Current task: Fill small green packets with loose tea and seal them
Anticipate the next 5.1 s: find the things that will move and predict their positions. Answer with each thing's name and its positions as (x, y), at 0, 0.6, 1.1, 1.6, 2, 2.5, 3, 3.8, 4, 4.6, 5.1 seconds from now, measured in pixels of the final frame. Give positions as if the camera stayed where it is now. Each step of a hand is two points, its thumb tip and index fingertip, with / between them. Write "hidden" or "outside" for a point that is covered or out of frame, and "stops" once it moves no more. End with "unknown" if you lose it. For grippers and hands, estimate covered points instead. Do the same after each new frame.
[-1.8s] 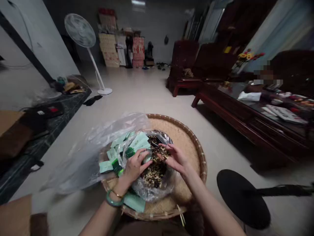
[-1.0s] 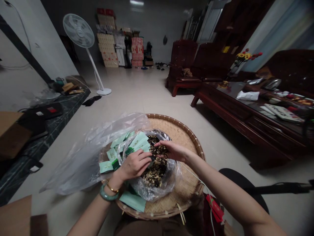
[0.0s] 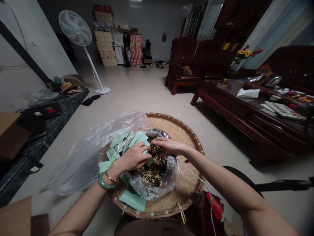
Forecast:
small green tea packet: (149, 159) (148, 158) (148, 159) (144, 154) (145, 156) (144, 155) (142, 154) (148, 153) stops
left hand: (148, 158)/(150, 159) (149, 158)/(150, 158) (148, 157)/(147, 158) (145, 152)/(143, 153) (146, 155)/(144, 155) (144, 157)/(143, 156) (141, 158)/(141, 157) (147, 156)/(150, 156) (150, 156)/(152, 156) (149, 155)/(151, 155) (145, 158)/(149, 157)
right hand: (152, 142)/(150, 144) (155, 152)/(150, 150) (152, 154)/(146, 157) (152, 174)/(147, 178) (152, 171)/(151, 165) (150, 183)/(148, 168) (151, 175)/(147, 165) (164, 141)/(158, 140) (162, 142)/(157, 137) (151, 146)/(147, 142) (160, 154)/(153, 147)

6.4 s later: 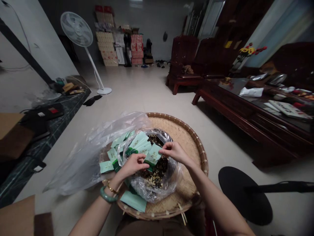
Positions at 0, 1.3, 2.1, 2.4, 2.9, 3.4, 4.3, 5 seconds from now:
small green tea packet: (153, 157) (149, 165) (149, 165) (152, 161) (153, 164) (149, 155) (146, 162) (148, 165)
left hand: (149, 166)/(149, 163) (150, 170)/(154, 163) (151, 153)/(154, 158) (157, 159)/(157, 157) (160, 162)/(158, 158) (157, 156)/(154, 153) (155, 168)/(157, 161) (155, 168)/(158, 159)
right hand: (158, 151)/(162, 154) (158, 167)/(155, 160) (150, 154)/(160, 155) (151, 152)/(155, 145) (146, 150)/(157, 153) (157, 139)/(159, 143) (168, 155)/(165, 144) (160, 163)/(156, 164)

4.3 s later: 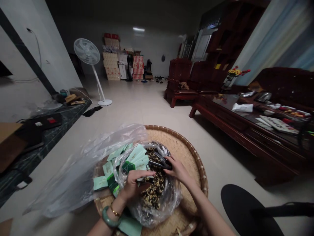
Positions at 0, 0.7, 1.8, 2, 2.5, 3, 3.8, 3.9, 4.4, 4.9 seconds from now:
left hand: (152, 184)/(154, 176) (153, 184)/(156, 174) (155, 183)/(152, 182) (153, 182)/(151, 182) (151, 181)/(150, 177) (157, 191)/(154, 184) (154, 172)/(153, 169) (152, 169)/(151, 167) (153, 178)/(151, 176) (148, 181)/(151, 174)
right hand: (166, 170)/(163, 158) (158, 177)/(154, 179) (150, 177)/(149, 177) (150, 175)/(149, 176) (152, 184)/(150, 162) (149, 162)/(150, 163) (150, 156)/(152, 161) (155, 156)/(156, 158) (152, 169)/(149, 172) (152, 182)/(148, 178)

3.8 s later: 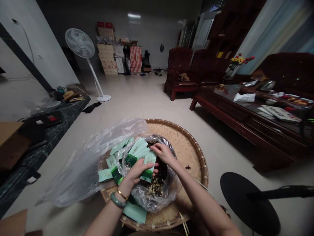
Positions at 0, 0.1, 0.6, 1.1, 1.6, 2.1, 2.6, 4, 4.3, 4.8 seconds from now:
small green tea packet: (149, 165) (147, 163) (150, 166) (147, 170) (153, 171) (148, 166) (146, 166) (151, 171) (149, 165) (151, 170)
black handheld heat sealer: (159, 147) (159, 147) (159, 147) (159, 147) (159, 147) (162, 155) (165, 152) (161, 160) (170, 153) (163, 159)
left hand: (156, 164)/(154, 161) (154, 161)/(152, 159) (155, 170)/(153, 168) (151, 172)/(153, 166) (150, 160)/(150, 169) (155, 164)/(154, 162) (153, 166)/(153, 162) (156, 165)/(156, 168) (153, 163)/(154, 165) (155, 165)/(157, 170)
right hand: (151, 149)/(154, 153) (156, 149)/(157, 151) (153, 161)/(151, 164) (154, 173)/(150, 169) (151, 161)/(152, 157) (162, 159)/(161, 151) (167, 160)/(165, 150) (163, 166)/(160, 159) (168, 159)/(165, 157) (163, 166)/(160, 164)

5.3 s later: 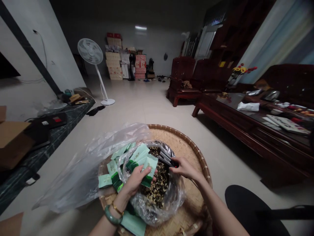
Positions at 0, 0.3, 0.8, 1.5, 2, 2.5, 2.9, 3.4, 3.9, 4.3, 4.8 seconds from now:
small green tea packet: (150, 168) (152, 170) (150, 186) (138, 148) hidden hidden hidden hidden hidden hidden hidden
black handheld heat sealer: (168, 161) (163, 156) (163, 156) (163, 156) (159, 168) (162, 158) (170, 163) stops
small green tea packet: hidden hidden hidden hidden (143, 167) (143, 166) (145, 165) (146, 173) (149, 171) (151, 167) (155, 165)
left hand: (153, 167)/(154, 170) (155, 169)/(156, 173) (154, 166)/(156, 169) (123, 145)/(126, 142) (138, 169)/(139, 164) (134, 168)/(137, 165) (135, 169)/(135, 170) (142, 172)/(141, 173) (144, 171)/(144, 172) (143, 168)/(144, 168) (146, 170)/(147, 159)
right hand: (170, 169)/(168, 168) (161, 163)/(160, 159) (154, 171)/(156, 174) (147, 146)/(150, 145) (163, 171)/(161, 161) (168, 164)/(164, 155) (155, 166)/(153, 155) (155, 164)/(152, 155) (155, 164)/(156, 167) (155, 167)/(155, 170) (158, 163)/(157, 169)

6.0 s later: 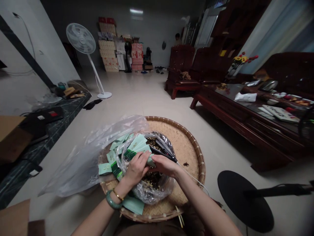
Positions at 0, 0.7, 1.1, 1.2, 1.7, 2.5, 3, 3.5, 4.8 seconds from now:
small green tea packet: (150, 161) (142, 155) (140, 152) (140, 152) (139, 151) (141, 153) (147, 155) (146, 157) (152, 159)
left hand: (147, 164)/(152, 153) (143, 158)/(143, 148) (141, 155)/(139, 146) (141, 155)/(138, 146) (141, 155)/(135, 144) (142, 157)/(136, 145) (148, 160)/(143, 146) (147, 160)/(142, 145) (147, 161)/(149, 155)
right hand: (151, 156)/(148, 159) (145, 153)/(141, 152) (154, 169)/(148, 162) (153, 173)/(146, 162) (150, 171)/(144, 163) (161, 148)/(154, 150) (165, 136)/(157, 136) (158, 140)/(149, 139) (161, 158)/(157, 153)

